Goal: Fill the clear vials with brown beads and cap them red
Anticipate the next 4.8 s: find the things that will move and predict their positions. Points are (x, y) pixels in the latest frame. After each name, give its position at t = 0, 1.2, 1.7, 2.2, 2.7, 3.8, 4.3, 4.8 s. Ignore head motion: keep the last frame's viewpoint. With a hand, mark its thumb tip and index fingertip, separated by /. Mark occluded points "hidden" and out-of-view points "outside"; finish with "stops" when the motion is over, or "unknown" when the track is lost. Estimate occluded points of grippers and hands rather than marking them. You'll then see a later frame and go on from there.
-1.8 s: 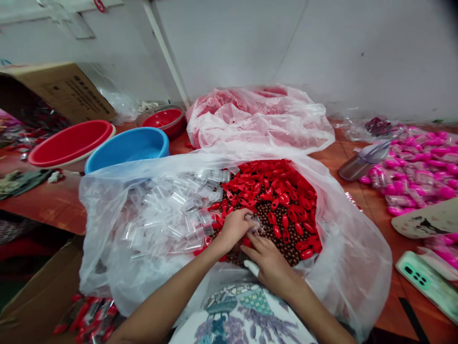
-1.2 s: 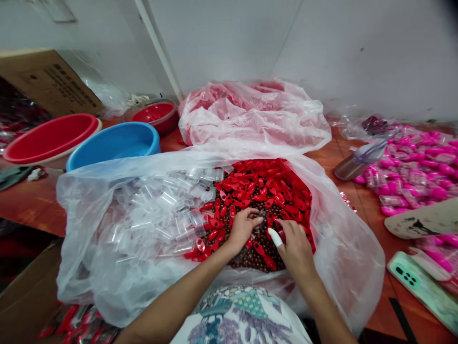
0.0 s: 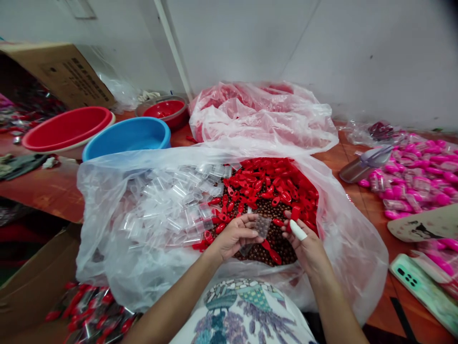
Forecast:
clear plastic vial: (262, 226) (260, 232) (260, 236) (259, 234) stops
red plastic cap: (280, 224) (271, 213) (273, 212) (272, 214) (273, 215) (262, 222) (271, 222) (264, 223)
left hand: (259, 234)/(260, 218) (255, 232)/(262, 223) (256, 235)/(262, 228) (254, 235)/(261, 226) (255, 243)/(261, 225) (254, 235)/(255, 221) (255, 235)/(256, 222) (258, 237)/(258, 224)
right hand: (290, 224)/(287, 214) (274, 223)/(266, 215) (278, 223)/(271, 219) (277, 226)/(268, 220) (277, 226)/(269, 219) (272, 234)/(263, 217) (278, 225)/(271, 217) (263, 240)/(263, 218)

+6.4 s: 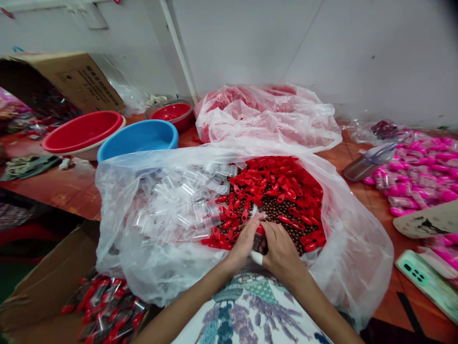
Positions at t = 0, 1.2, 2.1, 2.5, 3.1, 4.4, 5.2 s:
clear plastic vial: hidden (257, 225) (275, 210) (272, 209) (269, 221) (267, 224) (263, 234)
red plastic cap: hidden (298, 218) (329, 227) (337, 228) (303, 221) (282, 215) (275, 223)
left hand: (258, 221)/(265, 215) (259, 231)/(269, 214) (288, 211)/(279, 203) (286, 211)/(279, 199) (273, 224)/(272, 213) (269, 231)/(271, 215) (264, 215)/(272, 214)
right hand: (259, 245)/(259, 223) (299, 224)/(294, 215) (312, 238)/(300, 225) (309, 234)/(305, 221) (300, 226)/(295, 215) (282, 225)/(278, 210) (268, 241)/(272, 218)

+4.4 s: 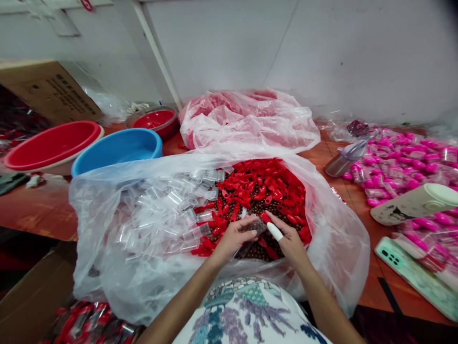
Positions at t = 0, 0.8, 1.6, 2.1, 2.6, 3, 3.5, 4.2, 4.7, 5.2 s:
clear plastic vial: (258, 226) (255, 237) (252, 243) (253, 246) (252, 253) (237, 251) stops
red plastic cap: (266, 218) (259, 226) (256, 231) (251, 236) (243, 243) (241, 238) (241, 238) (241, 238) hidden hidden
clear plastic vial: hidden hidden hidden hidden hidden (203, 231) (228, 239) (253, 222) (270, 215) (273, 211)
left hand: (258, 234)/(259, 218) (251, 219)/(260, 217) (248, 220)/(260, 218) (252, 223)/(258, 219) (245, 229)/(254, 223) (206, 231)/(206, 224) (233, 246)/(237, 228) (255, 222)/(256, 217) (272, 216)/(271, 212) (275, 216)/(272, 209)
right hand: (269, 226)/(265, 212) (258, 244)/(260, 221) (261, 242)/(266, 216) (254, 252)/(253, 224) (250, 256)/(247, 233) (237, 262)/(237, 232) (243, 245)/(235, 234) (296, 231)/(290, 220) (303, 248)/(294, 238) (298, 248)/(287, 237)

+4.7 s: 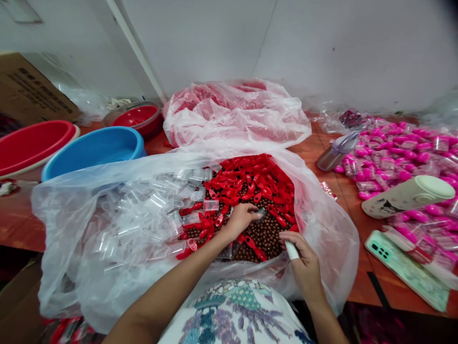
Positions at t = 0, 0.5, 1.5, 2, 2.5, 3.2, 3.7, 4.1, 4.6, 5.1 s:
clear plastic vial: (259, 214) (261, 211) (249, 229) (234, 223) (237, 227) (243, 232) (245, 234) (243, 237) (236, 236) (230, 234)
red plastic cap: hidden hidden hidden hidden (265, 223) (267, 221) (253, 227) (248, 229) (239, 225) (230, 221)
left hand: (261, 216)/(260, 211) (263, 216)/(260, 209) (248, 234)/(250, 222) (232, 229)/(234, 217) (236, 235)/(239, 222) (241, 241)/(246, 225) (243, 242)/(247, 227) (243, 243)/(248, 228) unknown
right hand: (290, 249)/(281, 239) (285, 249)/(274, 238) (261, 231)/(251, 219) (254, 244)/(251, 234) (264, 226)/(263, 214) (265, 227)/(269, 211) (260, 239)/(251, 218) (244, 250)/(244, 222) unknown

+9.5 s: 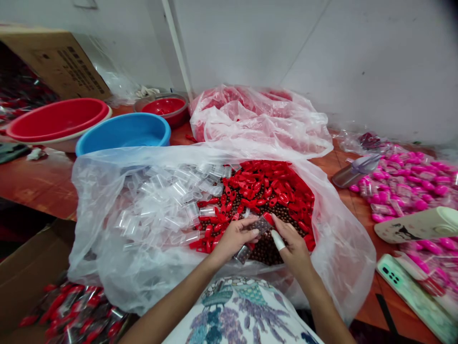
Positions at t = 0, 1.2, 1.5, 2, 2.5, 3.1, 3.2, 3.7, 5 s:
clear plastic vial: (262, 226) (267, 234) (267, 235) (266, 236) (257, 245) (251, 240) (254, 244) (257, 250) (243, 253)
red plastic cap: (269, 219) (273, 226) (274, 227) (272, 229) (261, 231) (254, 228) (257, 230) (261, 236) (254, 250)
left hand: (262, 233)/(261, 219) (265, 243)/(269, 227) (265, 244)/(269, 228) (264, 245)/(267, 229) (258, 221)/(268, 221) (250, 218)/(261, 215) (253, 219)/(262, 217) (262, 226)/(269, 224) (234, 258)/(243, 231)
right hand: (278, 236)/(272, 216) (281, 235)/(276, 225) (282, 237)/(278, 227) (276, 244)/(274, 228) (259, 254)/(263, 227) (272, 244)/(269, 234) (276, 240)/(271, 229) (257, 256)/(261, 230) (271, 310)/(257, 303)

